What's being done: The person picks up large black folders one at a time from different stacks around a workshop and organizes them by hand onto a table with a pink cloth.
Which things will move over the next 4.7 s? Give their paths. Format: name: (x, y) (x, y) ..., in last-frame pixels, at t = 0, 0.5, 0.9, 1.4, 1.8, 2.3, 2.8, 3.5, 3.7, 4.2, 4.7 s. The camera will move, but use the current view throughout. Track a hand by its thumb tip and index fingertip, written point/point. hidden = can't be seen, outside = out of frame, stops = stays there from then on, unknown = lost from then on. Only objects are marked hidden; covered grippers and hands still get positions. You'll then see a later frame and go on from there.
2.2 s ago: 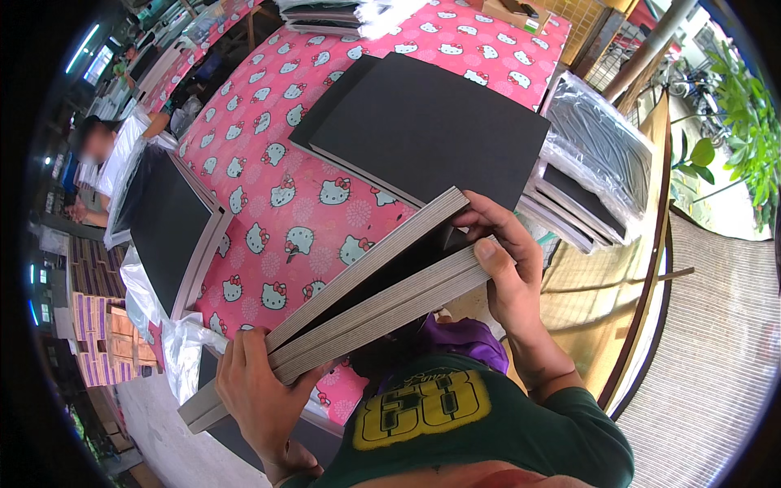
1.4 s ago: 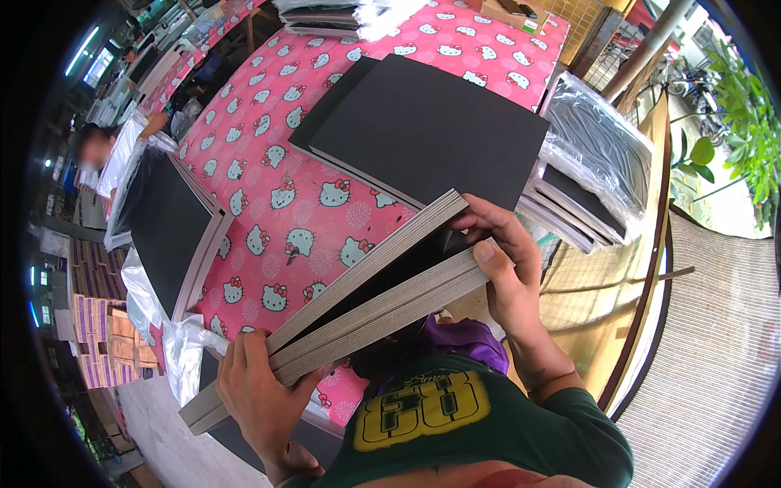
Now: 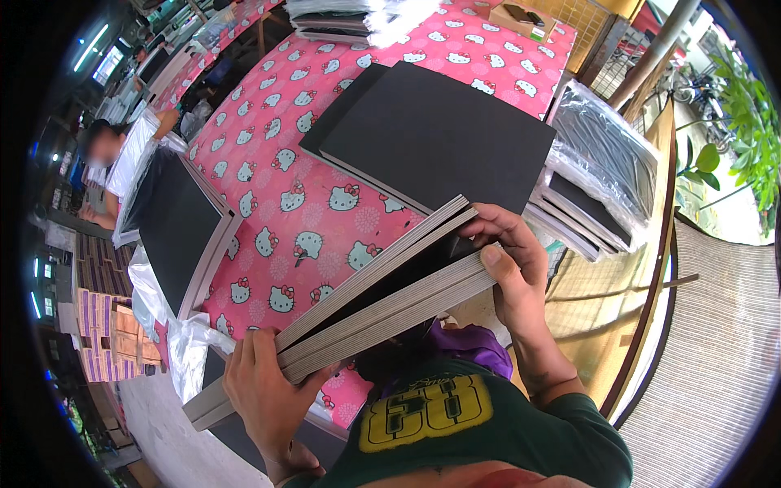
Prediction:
stack of black folders: (372, 320) (349, 316) (324, 334) (331, 293) (375, 178) (420, 132) (396, 129) stops
thin stack of black folders: (372, 268) (319, 254) (263, 267) (263, 267) (263, 267) (263, 267) (288, 290) (250, 394) (245, 428) (268, 471) (254, 459)
left hand: (335, 366)/(274, 339) (321, 369)/(261, 308) (221, 411)/(173, 408) (235, 380)/(237, 364) (252, 105)/(246, 128) (311, 70)/(291, 85) (262, 295)/(262, 311) (218, 338)/(213, 341) (227, 447)/(231, 448) outside (334, 471)/(336, 464)
right hand: (484, 252)/(475, 209) (453, 221)/(433, 198) (449, 260)/(441, 208) (449, 250)/(450, 221) (514, 165)/(500, 163) (495, 151)/(496, 160) (428, 252)/(430, 225) (420, 247)/(414, 236) (367, 284)/(358, 272) (214, 383)/(208, 368) (212, 375)/(211, 352)

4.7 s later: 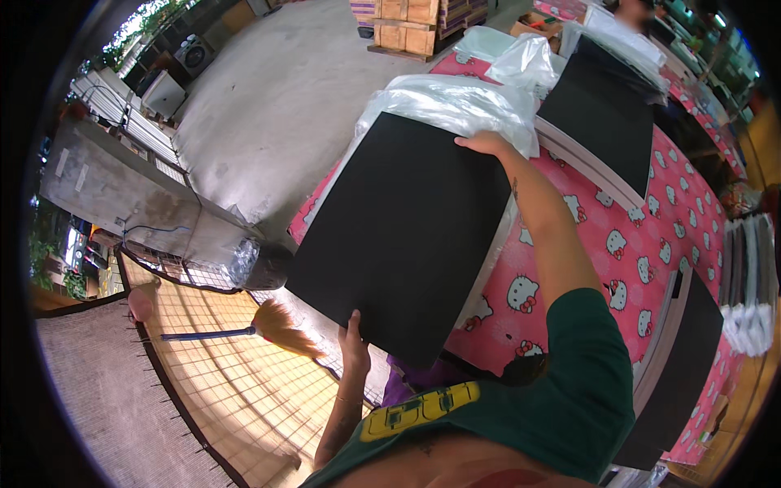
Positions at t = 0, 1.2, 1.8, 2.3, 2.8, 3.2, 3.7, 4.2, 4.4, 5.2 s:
thin stack of black folders: (403, 234) (347, 235) hidden hidden hidden hidden hidden hidden hidden hidden
thick stack of black folders: hidden (369, 248) (456, 233) (656, 403) (654, 405) (651, 391) (691, 463) (692, 454) stops
left hand: (354, 313)/(358, 310) (337, 322)/(345, 305) (318, 314)/(311, 290) (499, 297)/(512, 276) (512, 267)/(516, 218) (524, 213)/(535, 177) (675, 385)/(737, 296) (645, 399)/(682, 357) (645, 393)/(683, 360) (645, 397)/(682, 353)
right hand: (454, 144)/(473, 143) (366, 126)/(377, 140) (593, 110)/(593, 82) (685, 442)/(702, 423) (673, 462)/(706, 420) (659, 467)/(692, 439) (658, 459)/(692, 439) (659, 474)/(668, 472) (660, 472)/(667, 470) (658, 478)/(672, 470)

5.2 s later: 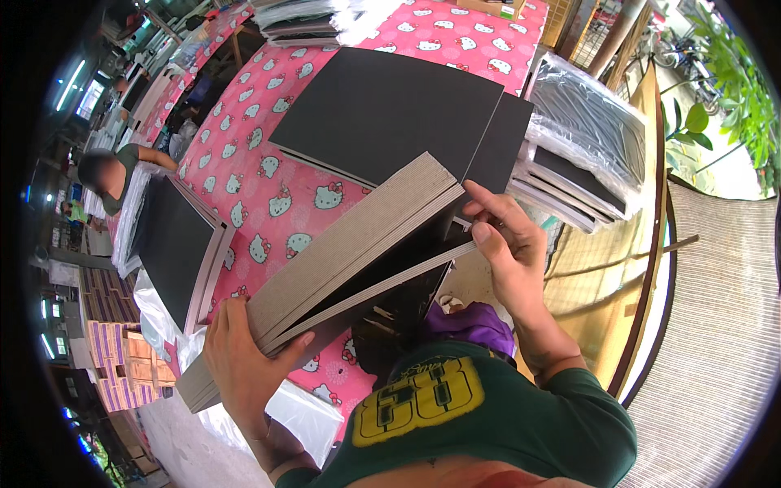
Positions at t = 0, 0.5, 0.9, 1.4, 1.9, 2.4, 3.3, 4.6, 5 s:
right hand: (472, 229)/(470, 185) (474, 229)/(467, 189) (474, 229)/(466, 190) (470, 224)/(472, 201) (464, 227)/(462, 176) (465, 226)/(461, 179) (462, 217)/(459, 169) (457, 213)/(452, 166) (458, 214)/(449, 171)

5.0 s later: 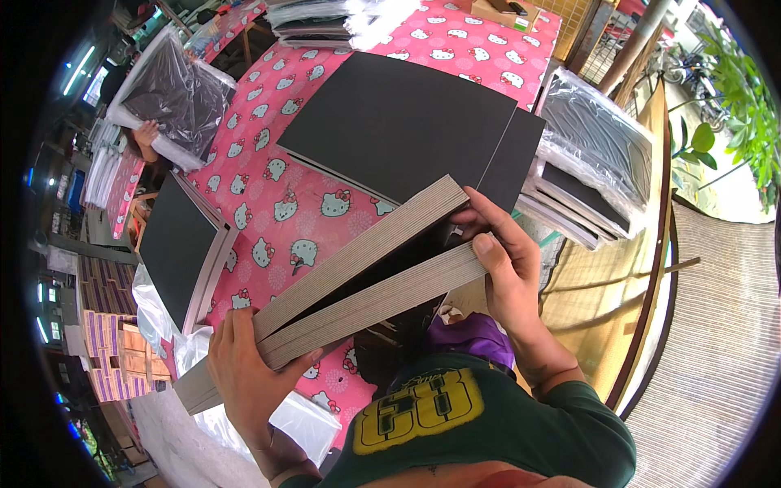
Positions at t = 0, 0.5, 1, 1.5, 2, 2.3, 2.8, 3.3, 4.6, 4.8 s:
thick stack of black folders: (351, 293) (358, 304) (338, 318) (319, 321) (326, 323) (340, 280) (422, 138) (426, 139) (387, 162) (387, 162)
thin stack of black folders: hidden hidden (280, 268) (198, 315) (212, 299) (212, 299) (212, 299) (212, 299) (329, 338) (315, 354)
left hand: (317, 353)/(255, 315) (320, 354)/(256, 316) (257, 273)/(233, 267) (168, 300)/(160, 313) (246, 400)/(232, 379) (254, 370)/(247, 355) (305, 87)/(281, 115) (301, 101)/(272, 104) (278, 378)/(270, 385) (279, 441)/(266, 442)
right hand: (477, 238)/(469, 193) (481, 236)/(475, 216) (476, 265)/(466, 202) (479, 253)/(469, 190) (515, 233)/(493, 176) (474, 235)/(477, 201) (542, 141)/(531, 143) (541, 134)/(524, 137) (375, 221)/(385, 197) (383, 215)/(407, 186)

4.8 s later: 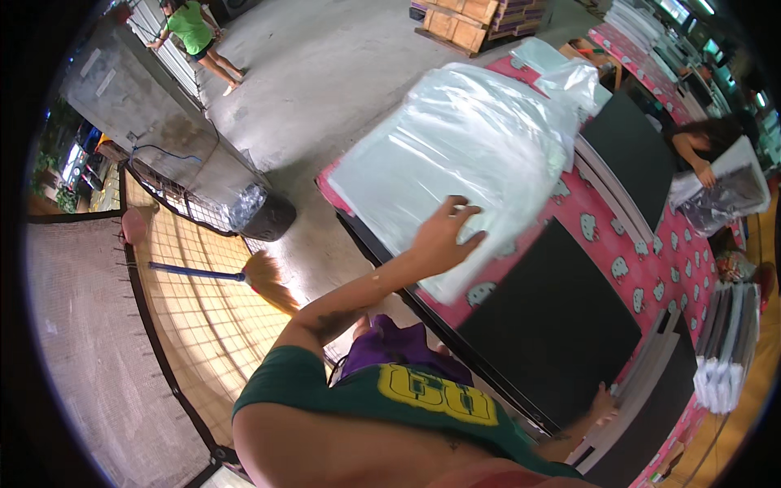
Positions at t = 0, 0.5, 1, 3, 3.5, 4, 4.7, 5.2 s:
left hand: (482, 237)/(479, 211) (301, 155)/(304, 143) (281, 116)/(283, 115) unknown
right hand: (605, 384)/(614, 406) (492, 145)/(515, 140) (402, 69)/(410, 70) unknown

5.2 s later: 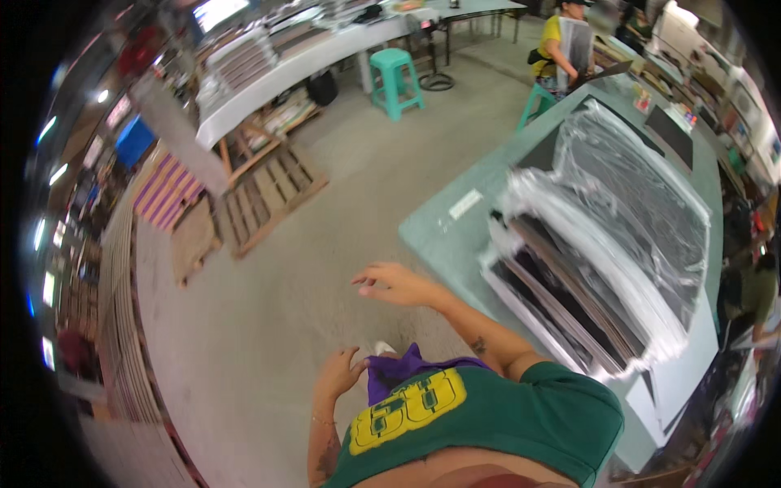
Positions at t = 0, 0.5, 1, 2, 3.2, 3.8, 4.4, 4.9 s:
left hand: (368, 364)/(357, 349) (362, 162)/(367, 156) (385, 91)/(385, 92) (484, 34)/(483, 37) (546, 23)/(545, 24) (562, 28)/(563, 27) (563, 38)/(565, 37) (560, 26)/(559, 26)
right hand: (367, 290)/(361, 280) (398, 169)/(402, 170) (427, 66)/(429, 67) (511, 24)/(512, 26) (562, 19)/(562, 20) (579, 37)/(580, 39) (586, 54)/(591, 57) (588, 58)/(592, 60)

